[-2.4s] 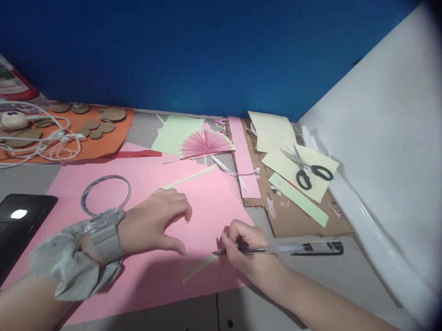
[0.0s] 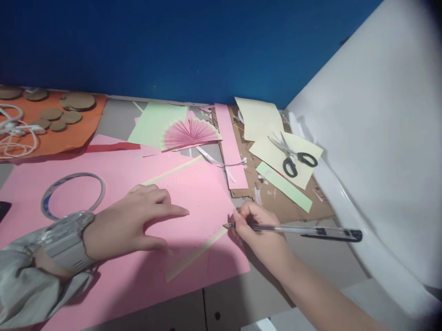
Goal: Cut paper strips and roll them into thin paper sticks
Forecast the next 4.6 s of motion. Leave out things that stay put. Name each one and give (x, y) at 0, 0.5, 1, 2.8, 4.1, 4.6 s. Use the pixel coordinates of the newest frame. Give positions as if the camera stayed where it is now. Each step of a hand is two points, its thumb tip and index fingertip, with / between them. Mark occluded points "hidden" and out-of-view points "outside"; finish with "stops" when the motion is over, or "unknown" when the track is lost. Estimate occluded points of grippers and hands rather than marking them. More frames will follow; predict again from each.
clear pen with black cap: (293, 231) (302, 231) (305, 230) (228, 255) (248, 249) (263, 232)
left hand: (176, 245)/(188, 214) (175, 242)/(187, 213) (174, 241)/(188, 213) (169, 252)/(184, 209) (172, 246)/(185, 210) (172, 248)/(186, 210)
right hand: (234, 212)/(248, 226) (240, 212)/(252, 226) (244, 210)/(255, 223) (174, 256)/(182, 260) (196, 244)/(203, 251) (204, 230)/(215, 241)

